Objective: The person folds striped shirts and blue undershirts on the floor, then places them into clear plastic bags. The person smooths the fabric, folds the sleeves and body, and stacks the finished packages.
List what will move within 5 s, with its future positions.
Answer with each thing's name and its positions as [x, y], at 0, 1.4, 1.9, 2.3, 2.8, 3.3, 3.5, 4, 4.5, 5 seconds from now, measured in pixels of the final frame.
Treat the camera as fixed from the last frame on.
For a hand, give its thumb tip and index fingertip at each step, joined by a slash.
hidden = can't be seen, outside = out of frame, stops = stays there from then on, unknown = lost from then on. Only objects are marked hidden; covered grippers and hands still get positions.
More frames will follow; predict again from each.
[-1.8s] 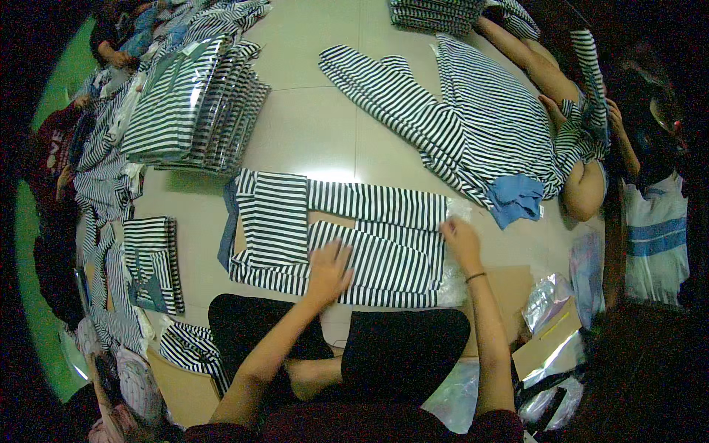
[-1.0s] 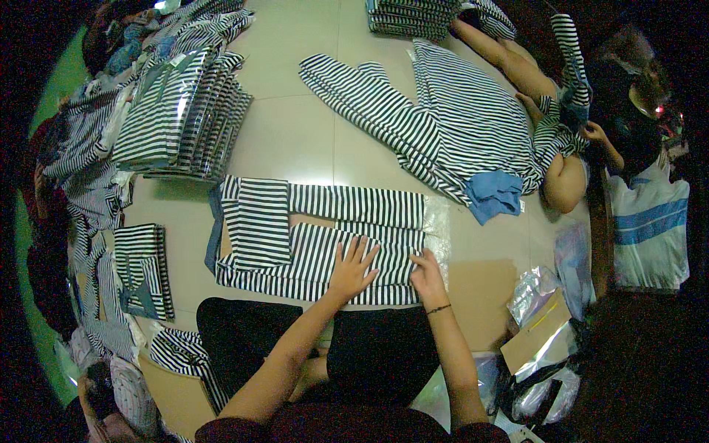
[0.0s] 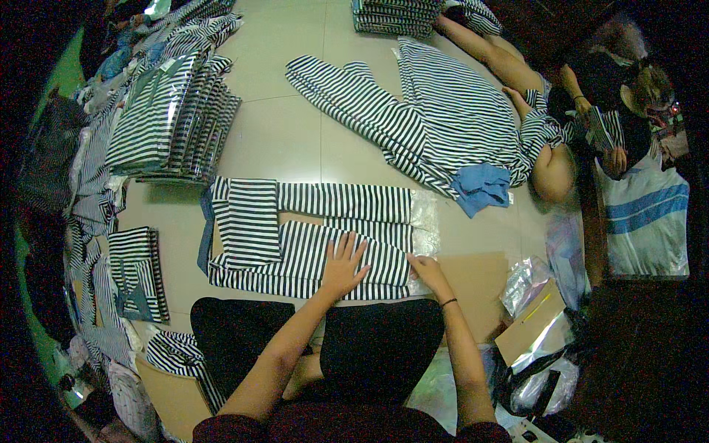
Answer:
striped shirt with blue collar and lace hem: [316, 240] [311, 237] [268, 234] [289, 218] [308, 212] [309, 210] [310, 206] [307, 230] [307, 242] [307, 247]
left hand: [368, 266]/[365, 239] [361, 283]/[369, 277] [237, 283]/[227, 270] [257, 278]/[252, 263] [299, 276]/[293, 271] [261, 261]/[260, 244] [304, 286]/[306, 261] [250, 234]/[240, 231] [255, 241]/[255, 239] [272, 242]/[259, 220]
right hand: [406, 260]/[411, 268] [410, 177]/[420, 168] [276, 209]/[290, 186] [324, 265]/[298, 249] [330, 271]/[344, 251] [329, 256]/[347, 248] [345, 242]/[354, 235] [356, 242]/[367, 233] [356, 247]/[356, 247] [358, 239]/[369, 217]

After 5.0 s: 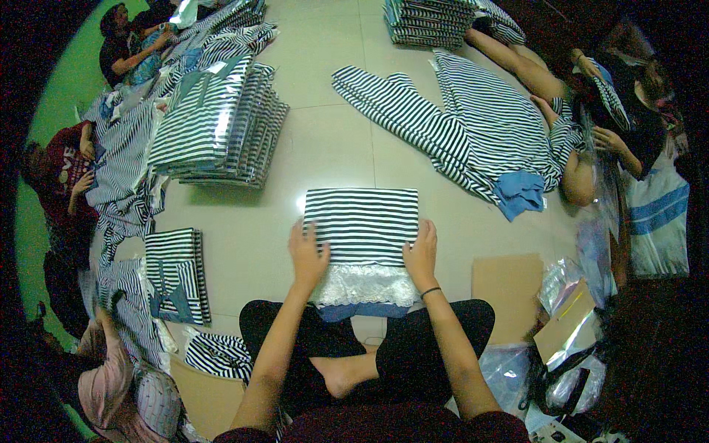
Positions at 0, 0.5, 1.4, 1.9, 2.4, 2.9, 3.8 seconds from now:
striped shirt with blue collar and lace hem: [362, 249] [363, 251] [377, 232] [388, 238] [389, 247] [378, 254] [373, 280]
left hand: [326, 245]/[315, 223] [309, 248]/[299, 243] [377, 260]/[375, 250] [394, 290]/[395, 274] [356, 269]/[351, 262] [365, 293]/[377, 286] [352, 262]/[318, 243]
right hand: [411, 242]/[421, 221] [411, 246]/[430, 243] [389, 258]/[389, 252] [393, 262]/[391, 255] [386, 272]/[390, 255] [382, 281]/[385, 261] [386, 307]/[383, 280]

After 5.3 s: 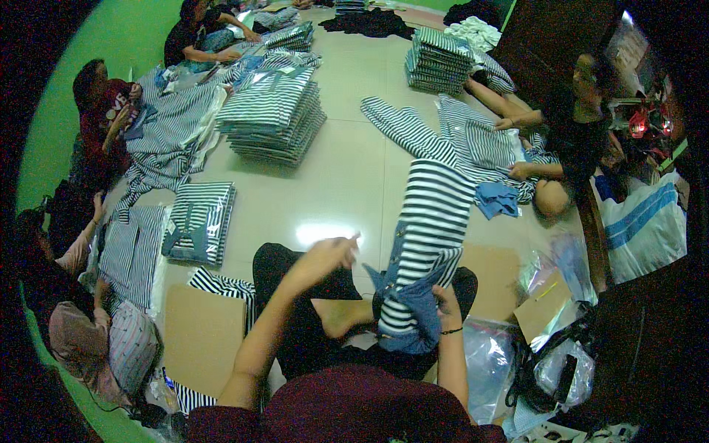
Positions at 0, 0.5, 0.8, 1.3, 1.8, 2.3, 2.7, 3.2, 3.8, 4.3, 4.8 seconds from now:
striped shirt with blue collar and lace hem: [424, 255] [410, 252] [412, 251] [463, 225] [463, 229] [377, 258] [394, 262] [369, 271] [359, 280] [363, 285] [370, 285]
small white paper tag: [345, 239] [345, 239] [345, 239] [345, 239] [384, 295] hidden hidden hidden hidden hidden hidden
left hand: [353, 228]/[353, 241] [404, 274]/[401, 261] [409, 264]/[407, 254] [347, 274]/[361, 306] [378, 298]/[375, 298] [321, 264]/[358, 279] [371, 280]/[356, 270] [430, 370]/[430, 366] [454, 348]/[466, 338] [457, 346]/[468, 337] [456, 350]/[459, 345]
right hand: [427, 290]/[428, 267] [421, 274]/[419, 262] [425, 270]/[416, 267] [468, 261]/[450, 255] [453, 283]/[456, 257] [385, 276]/[383, 268] [394, 285]/[397, 268] [364, 314]/[371, 303] [351, 317]/[361, 307] [357, 314]/[366, 312] [361, 314]/[377, 314]

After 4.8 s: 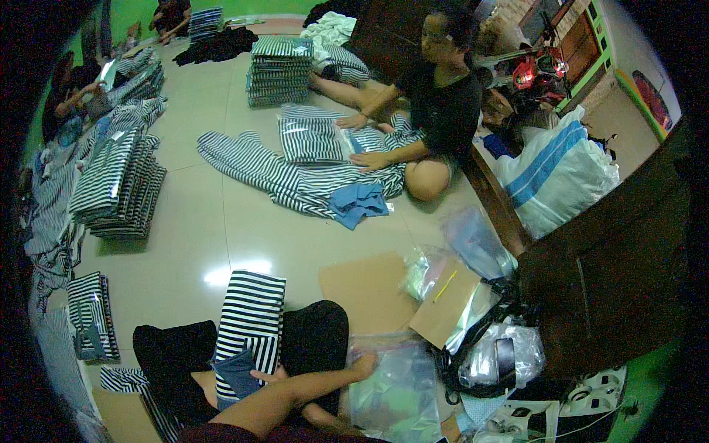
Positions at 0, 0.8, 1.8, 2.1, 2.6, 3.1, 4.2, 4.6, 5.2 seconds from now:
striped shirt with blue collar and lace hem: [249, 338] [251, 332] [254, 337] [261, 337] [303, 318] [286, 325] [235, 329] [210, 308] [153, 260]
clear plastic bag: [393, 390] [390, 390] [249, 346] [163, 216] [167, 200] [214, 257] [188, 261] [187, 268] [142, 204]
left hand: [374, 366]/[376, 359] [366, 379]/[368, 379] [205, 272]/[214, 278] [121, 159]/[131, 142] [195, 251]/[201, 247] [218, 310]/[222, 294] [205, 297]/[212, 290] [198, 311]/[206, 299] [144, 289]/[136, 265]
right hand: [249, 371]/[270, 363] [260, 357]/[275, 343] [258, 362]/[266, 345] [263, 365]/[274, 345] [304, 348]/[317, 330] [287, 354]/[297, 335] [247, 339]/[245, 331] [220, 322]/[221, 312] [175, 321]/[182, 291]

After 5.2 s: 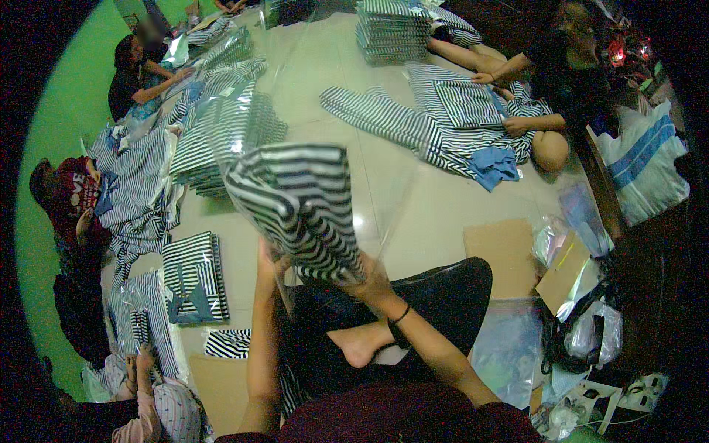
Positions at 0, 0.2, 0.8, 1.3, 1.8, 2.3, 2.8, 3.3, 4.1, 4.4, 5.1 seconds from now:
striped shirt with blue collar and lace hem: [305, 216] [327, 193] [363, 220] [363, 221] [359, 214] [356, 207] [357, 199] [356, 215] [364, 218] [355, 223] [356, 233]
clear plastic bag: [316, 155] [326, 143] [349, 197] [350, 206] [340, 212] [341, 203] [361, 188] [354, 204] [356, 209] [348, 216] [349, 222]
left hand: [295, 248]/[275, 221] [293, 241]/[262, 189] [342, 230]/[337, 225] [335, 248]/[342, 250] [349, 241]/[357, 247] [378, 226]/[380, 207] [420, 225]/[430, 211] [356, 245]/[362, 247] [342, 245]/[348, 248] [336, 248]/[342, 252] [336, 245]/[324, 243]
right hand: [331, 280]/[340, 248] [349, 252]/[351, 220] [373, 234]/[373, 228] [371, 240]/[379, 219] [375, 242]/[371, 208] [377, 234]/[378, 212] [374, 243]/[388, 216] [376, 242]/[368, 212] [367, 247]/[350, 221] [350, 273]/[339, 250] [406, 215]/[413, 202]

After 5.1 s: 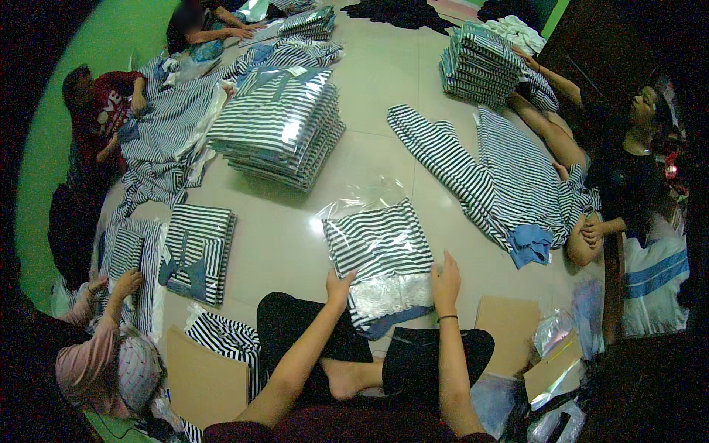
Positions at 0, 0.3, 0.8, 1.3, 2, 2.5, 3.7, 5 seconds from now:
striped shirt with blue collar and lace hem: [380, 266] [383, 258] [383, 259] [382, 257] [405, 331] [415, 216] [389, 242] [390, 237]
clear plastic bag: [377, 253] [382, 247] [384, 244] [384, 241] [405, 331] [413, 228] [388, 246] [389, 240]
left hand: [355, 271]/[343, 263] [345, 261]/[339, 259] [344, 260]/[331, 258] [326, 280]/[329, 283] [255, 185]/[279, 193] [301, 214]/[309, 217] [377, 328]/[379, 309] [385, 306]/[382, 286]
right hand: [434, 266]/[445, 255] [427, 269]/[429, 262] [425, 280]/[437, 271] [427, 295]/[423, 295] [563, 283]/[555, 273] [505, 259]/[500, 257] [376, 292]/[379, 277] [382, 276]/[382, 262]

